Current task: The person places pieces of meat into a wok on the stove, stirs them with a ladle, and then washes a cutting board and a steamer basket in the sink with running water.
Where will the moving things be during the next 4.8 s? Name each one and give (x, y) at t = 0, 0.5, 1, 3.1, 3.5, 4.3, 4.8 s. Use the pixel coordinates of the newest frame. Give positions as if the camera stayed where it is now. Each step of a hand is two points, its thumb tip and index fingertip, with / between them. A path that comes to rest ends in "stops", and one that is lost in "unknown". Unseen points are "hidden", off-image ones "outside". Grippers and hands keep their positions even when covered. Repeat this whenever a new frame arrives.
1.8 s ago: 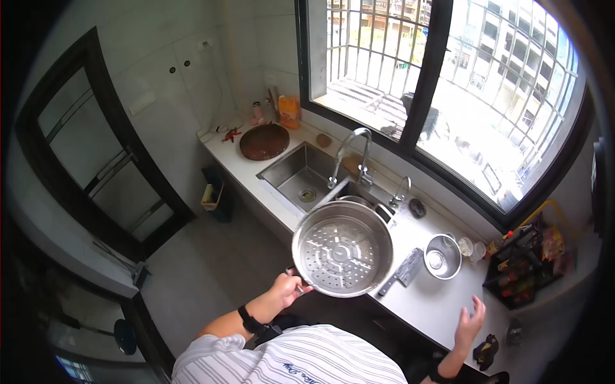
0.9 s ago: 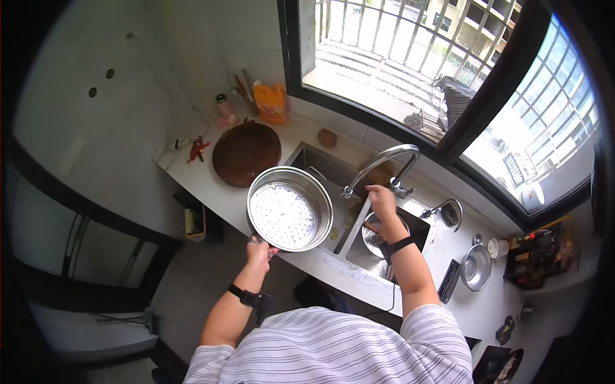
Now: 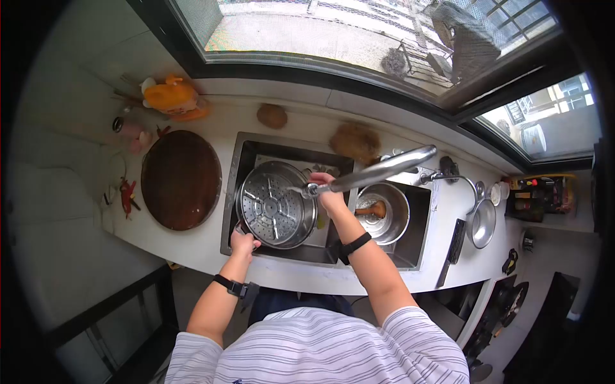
steel steamer basket: (277, 204) (281, 210) (286, 211) (295, 179) stops
chrome gooseneck faucet: (378, 171) (384, 144) stops
left hand: (252, 237)/(247, 221) (244, 231)/(234, 213) (238, 242)/(236, 227) unknown
right hand: (315, 188)/(311, 174) (321, 170)/(325, 174) (326, 175)/(326, 174) unknown

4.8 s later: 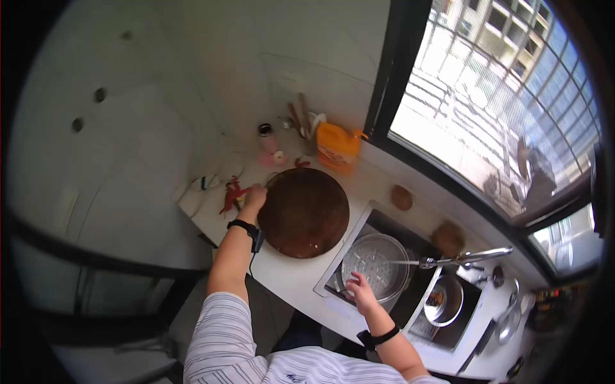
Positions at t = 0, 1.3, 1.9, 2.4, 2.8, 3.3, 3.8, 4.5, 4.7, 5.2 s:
round wooden cutting board: (304, 212) (375, 269) (381, 275) (373, 278) (380, 270) (375, 273) (370, 272) (326, 265) (290, 233) (276, 227)
chrome gooseneck faucet: (473, 256) (470, 255) (474, 258) (470, 244) (468, 254) (464, 252) (466, 253) (473, 254) (473, 256) (478, 259)
left hand: (264, 189)/(261, 187) (346, 269)/(357, 256) (360, 282)/(362, 270) (353, 286)/(357, 275) (360, 287)/(364, 271) (352, 290)/(356, 271) (352, 292)/(358, 275) (281, 283)/(292, 266) (251, 265)/(256, 246) (249, 270)/(252, 263)
right hand: (348, 285)/(352, 274) (417, 272)/(428, 260) (426, 271)/(423, 267) (419, 250)/(419, 246) (377, 293)/(386, 274) (401, 279)/(400, 280) (398, 265)/(391, 265) (405, 266)/(401, 264) (409, 264)/(405, 261) (378, 295)/(376, 294)

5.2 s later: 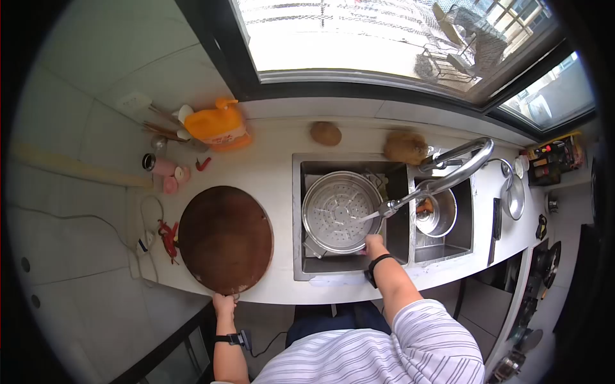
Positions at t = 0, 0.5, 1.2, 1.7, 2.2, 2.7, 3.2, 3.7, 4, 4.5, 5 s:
brown dishcloth: (405, 147) (405, 147) (410, 146) (358, 212) (363, 200) stops
left hand: (230, 298)/(229, 288) (283, 266)/(278, 251) (317, 242)/(293, 218) (325, 230)/(309, 211) (233, 102)/(240, 102) (224, 99)/(229, 98) (325, 167)/(322, 162) (365, 203)/(364, 203) (365, 209)/(366, 207) (355, 212)/(357, 206) (323, 245)/(324, 245)
right hand: (364, 237)/(362, 236) (369, 250)/(371, 250) (410, 163)/(410, 147) (366, 218)/(369, 207) (372, 229)/(367, 224) (379, 233)/(376, 228) (379, 225)/(374, 220) (369, 205)/(355, 207) (365, 205)/(352, 209) (373, 202)/(359, 200) (378, 201)/(382, 188)

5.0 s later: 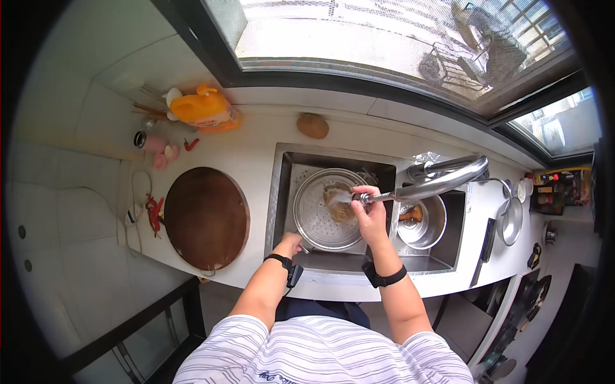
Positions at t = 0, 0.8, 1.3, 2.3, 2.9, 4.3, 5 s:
steel steamer basket: (332, 209) (330, 211) (327, 212) (326, 219) (318, 218) (339, 223) (349, 217)
brown dishcloth: (337, 203) (301, 220) (346, 191) (325, 197) (331, 179) hidden hidden
left hand: (301, 238)/(302, 237) (304, 244)/(295, 214) (294, 240)/(302, 208) (297, 253)/(290, 223) (293, 255)/(287, 218) (345, 263)/(355, 247) (354, 194)/(352, 171)
right hand: (352, 205)/(358, 192) (300, 223)/(300, 212) (343, 207)/(341, 194) (320, 190)/(325, 187) (322, 185)/(331, 176) (379, 215)/(368, 210) (392, 223)/(376, 216)

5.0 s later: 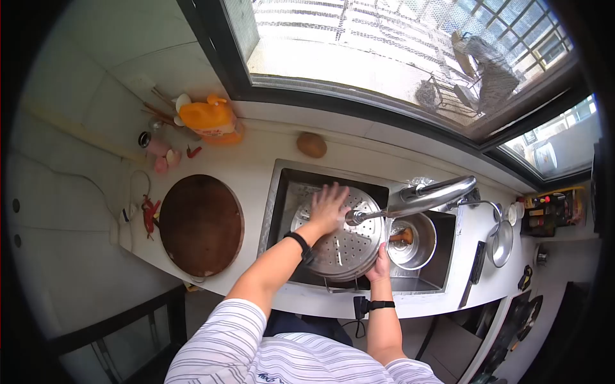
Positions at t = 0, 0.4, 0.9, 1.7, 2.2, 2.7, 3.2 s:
steel steamer basket: (341, 235) (329, 230) (323, 232) (306, 217) (301, 226) (308, 222) (311, 231)
brown dishcloth: hidden hidden hidden (361, 205) (330, 202) (296, 257) (323, 227)
left hand: (347, 212)/(347, 190) (358, 251)/(357, 222) (296, 225)/(277, 220) (279, 243)/(261, 213) (274, 243)/(263, 215) (280, 235)/(266, 211) (280, 242)/(272, 220)
right hand: (382, 242)/(368, 235) (371, 234)/(360, 229) (308, 263)/(315, 263) (349, 214)/(354, 212) (337, 219)/(337, 211) (299, 261)/(304, 258) (326, 236)/(331, 230)

